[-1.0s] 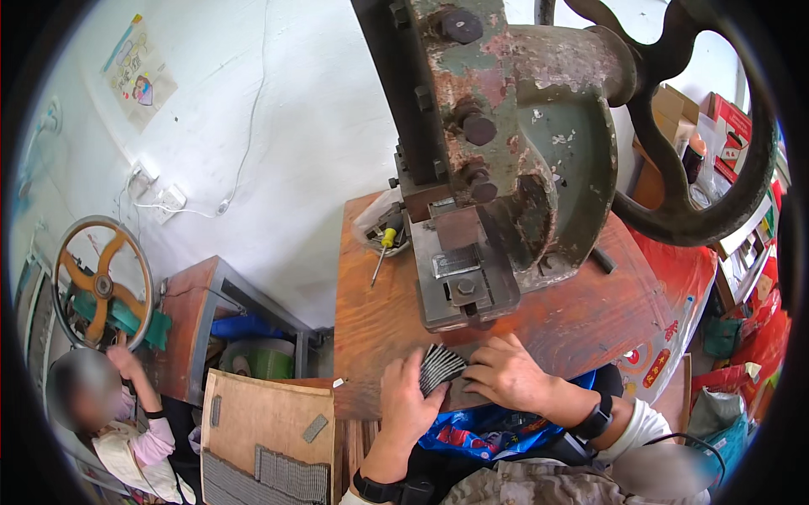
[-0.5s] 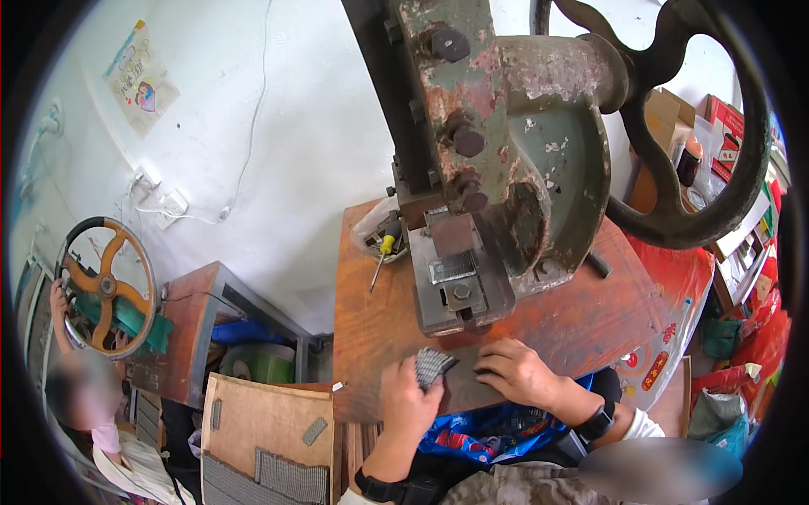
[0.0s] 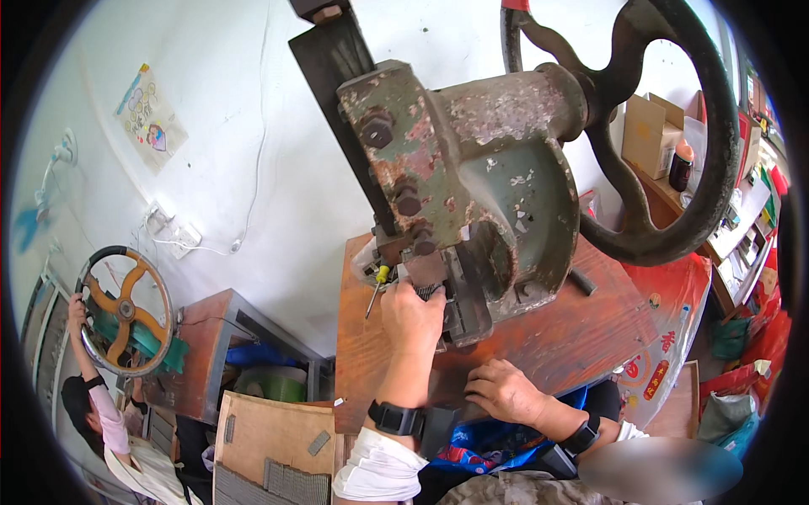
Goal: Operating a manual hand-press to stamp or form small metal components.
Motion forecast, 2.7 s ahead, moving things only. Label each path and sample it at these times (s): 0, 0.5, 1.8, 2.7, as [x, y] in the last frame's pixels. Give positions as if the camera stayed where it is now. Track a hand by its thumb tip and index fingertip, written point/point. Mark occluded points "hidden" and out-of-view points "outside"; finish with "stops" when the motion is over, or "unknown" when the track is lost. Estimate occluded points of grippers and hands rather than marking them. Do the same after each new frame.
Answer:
left hand: [438, 294]/[414, 284] [413, 294]/[416, 272] [421, 288]/[419, 267] [423, 290]/[422, 268]
right hand: [472, 398]/[470, 390] [472, 347]/[475, 333] [439, 326]/[439, 282] [438, 329]/[439, 281]

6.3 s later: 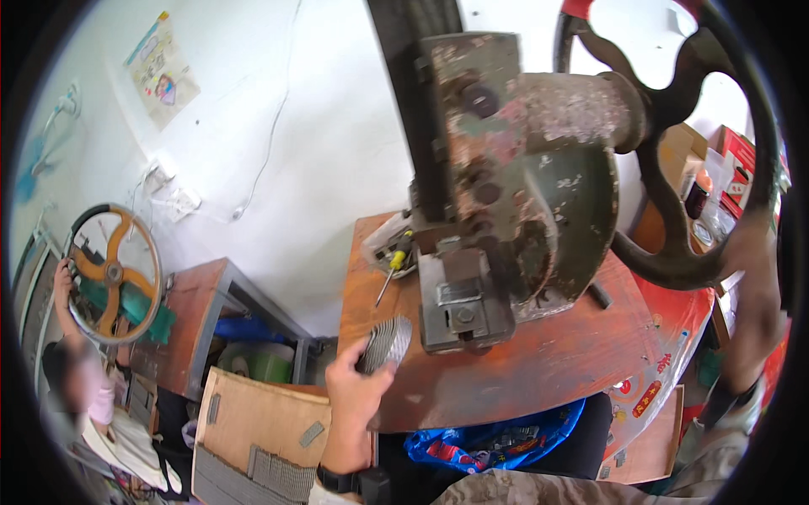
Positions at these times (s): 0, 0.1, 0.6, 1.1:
bundle of small grey metal strips: [386, 343] [391, 379] [456, 392] [457, 387]
left hand: [391, 362]/[371, 340] [401, 394]/[378, 370] [454, 410]/[441, 377] [455, 407]/[434, 367]
right hand: [718, 302]/[732, 238] [606, 384]/[602, 373] [486, 412]/[475, 403] [489, 400]/[496, 386]

